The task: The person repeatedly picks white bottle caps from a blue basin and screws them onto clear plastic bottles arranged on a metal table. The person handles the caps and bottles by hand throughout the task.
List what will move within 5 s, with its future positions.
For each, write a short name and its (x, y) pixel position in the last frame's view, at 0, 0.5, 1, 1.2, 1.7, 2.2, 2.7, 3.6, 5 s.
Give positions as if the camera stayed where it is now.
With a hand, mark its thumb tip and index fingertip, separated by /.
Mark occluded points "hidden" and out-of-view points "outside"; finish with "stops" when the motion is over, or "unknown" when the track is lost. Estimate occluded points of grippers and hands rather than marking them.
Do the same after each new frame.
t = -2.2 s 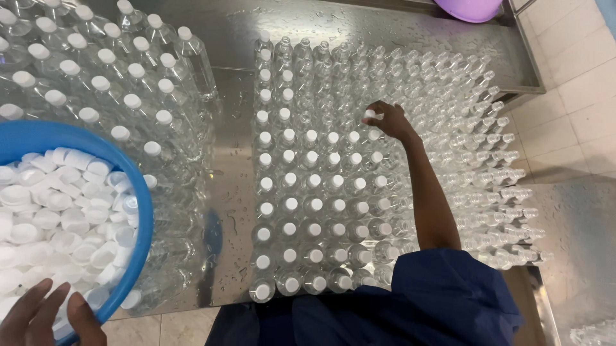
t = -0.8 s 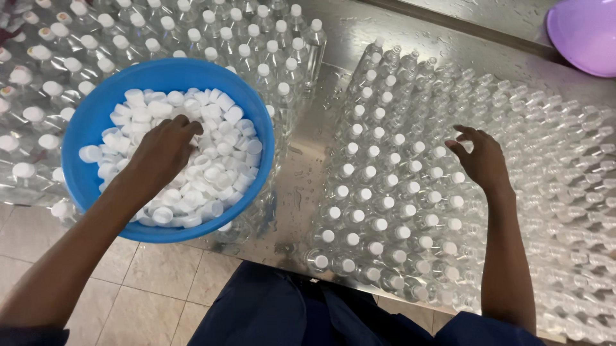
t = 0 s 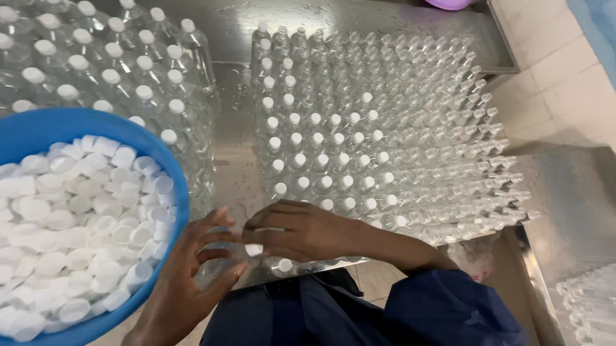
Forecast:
white bottle cap: (253, 250) (351, 99) (346, 100) (344, 101) (344, 99) (349, 95) stops
white bottle cap: hidden hidden hidden hidden (42, 183) (185, 212) (297, 128) (326, 102) (330, 96)
left hand: (238, 264)/(224, 210) (133, 261)/(104, 240) (92, 233)/(69, 209) (56, 204)/(37, 183) (55, 194)/(36, 174) (181, 227)/(181, 200) (222, 245)/(214, 211) (90, 256)/(75, 237) (220, 226)/(197, 185)
right hand: (262, 244)/(244, 232) (346, 105)/(346, 96) (343, 99)/(338, 99) (342, 99)/(337, 102) (343, 101)/(339, 98) (296, 181)/(286, 154) (296, 135)/(286, 125) (320, 99)/(316, 100) (243, 225)/(228, 198)

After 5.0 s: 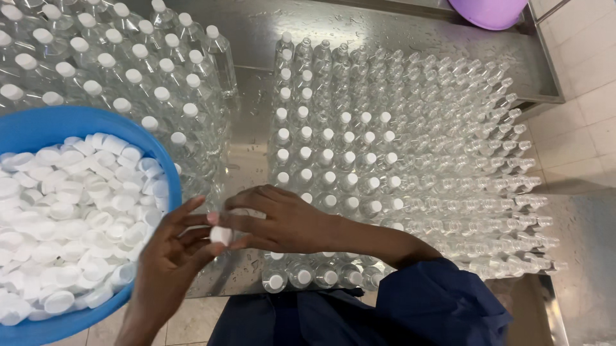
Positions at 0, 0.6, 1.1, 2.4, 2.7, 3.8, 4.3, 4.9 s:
white bottle cap: (221, 235) (323, 116) (319, 114) (322, 119) stops
white bottle cap: hidden hidden hidden (178, 224) (243, 226) (386, 102) stops
left hand: (214, 245)/(198, 199) (137, 260)/(115, 240) (83, 260)/(67, 240) (171, 227)/(166, 219) (239, 232)/(235, 226) unknown
right hand: (236, 246)/(223, 219) (317, 124)/(317, 113) (315, 112)/(314, 112) (228, 231)/(221, 203) (241, 234)/(235, 215) (383, 99)/(380, 100) (378, 104)/(373, 100) (380, 126)/(376, 114)

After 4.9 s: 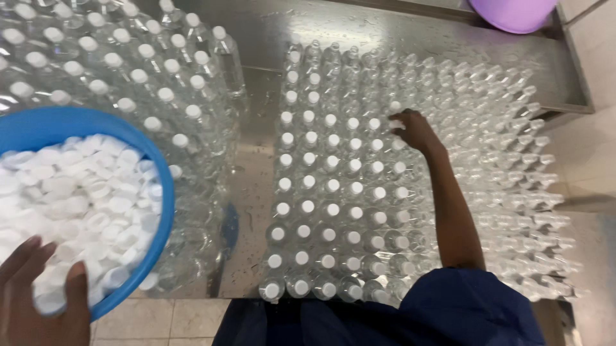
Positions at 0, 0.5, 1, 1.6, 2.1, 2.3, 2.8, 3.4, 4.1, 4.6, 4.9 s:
white bottle cap: hidden (45, 211) (133, 225) (347, 121) (376, 106) (374, 107) (370, 109) (367, 108) (362, 106) stops
white bottle cap: hidden hidden hidden hidden hidden hidden hidden (68, 186) (205, 255) (334, 110) (353, 105)
left hand: (74, 260)/(48, 247) (65, 208)/(70, 189) (146, 231)/(114, 180) (142, 248)/(105, 227) (99, 255)/(71, 246) (99, 258)/(69, 249) (54, 223)/(36, 195) (70, 191)/(68, 169) (205, 260)/(200, 217) (131, 250)/(113, 229) (96, 259)/(81, 242)
right hand: (391, 130)/(388, 118) (388, 130)/(391, 107) (289, 200)/(280, 169) (342, 126)/(341, 113) (369, 109)/(372, 105) (370, 103)/(369, 103) (370, 107)/(367, 105) (325, 128)/(325, 104) (224, 262)/(208, 249) (331, 115)/(330, 104) (350, 111)/(351, 101)

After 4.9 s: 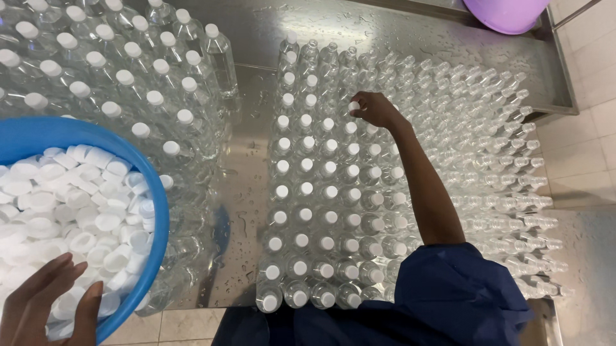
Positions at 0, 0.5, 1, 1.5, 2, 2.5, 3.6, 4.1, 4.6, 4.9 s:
white bottle cap: hidden hidden hidden (75, 211) (171, 246) (294, 116) (326, 102) stops
white bottle cap: hidden hidden hidden hidden hidden hidden hidden (34, 195) (202, 268) (255, 242)
left hand: (98, 282)/(81, 266) (81, 276)/(66, 257) (55, 219)/(85, 193) (61, 213)/(75, 201) (157, 252)/(182, 244) (145, 280)/(155, 249) (26, 259)/(34, 238) (52, 201)/(47, 179) (195, 266)/(167, 184) (219, 269)/(189, 190)
right hand: (351, 113)/(351, 102) (347, 106)/(344, 102) (347, 106)/(346, 105) (340, 136)/(340, 112) (206, 269)/(189, 244) (291, 120)/(289, 105) (326, 100)/(322, 98) (328, 102)/(332, 89) (218, 262)/(197, 245) (259, 238)/(242, 221)

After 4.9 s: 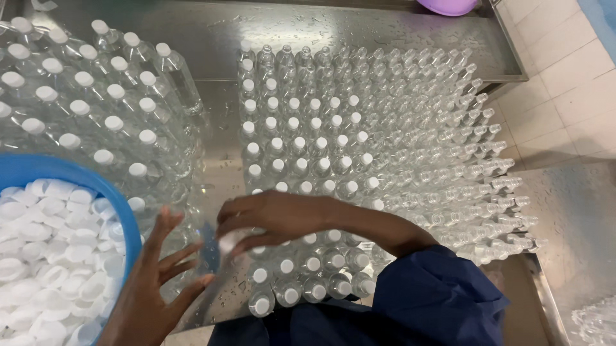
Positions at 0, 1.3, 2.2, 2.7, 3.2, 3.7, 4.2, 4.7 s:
white bottle cap: (229, 244) (341, 87) (344, 86) stops
white bottle cap: hidden hidden (0, 224) (155, 268) (281, 134) (328, 85) stops
right hand: (238, 243)/(219, 229) (343, 85)/(337, 82) (309, 115)/(304, 97) (176, 287)/(142, 277) (302, 101)/(298, 88) (322, 84)/(324, 84) stops

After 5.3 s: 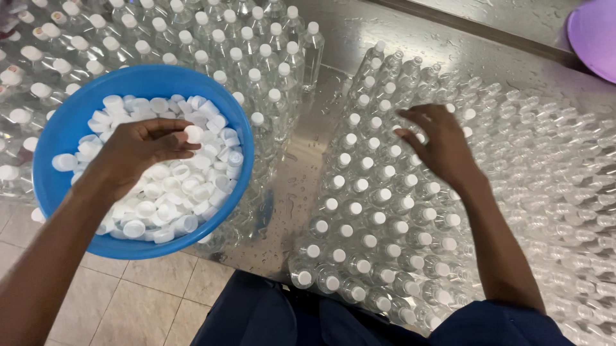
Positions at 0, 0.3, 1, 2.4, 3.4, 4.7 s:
white bottle cap: (193, 135) (274, 182) (431, 100) (423, 103) hidden hidden
white bottle cap: hidden hidden hidden (177, 132) (410, 90) (406, 94)
left hand: (186, 137)/(190, 124) (268, 193)/(271, 163) (183, 210)/(180, 187) (172, 127)/(174, 116) (165, 199)/(169, 188) (175, 129)/(178, 110)
right hand: (394, 133)/(396, 115) (286, 208)/(278, 181) (424, 101)/(428, 93) (359, 123)/(360, 99) (398, 95)/(409, 85) (400, 90)/(401, 85)

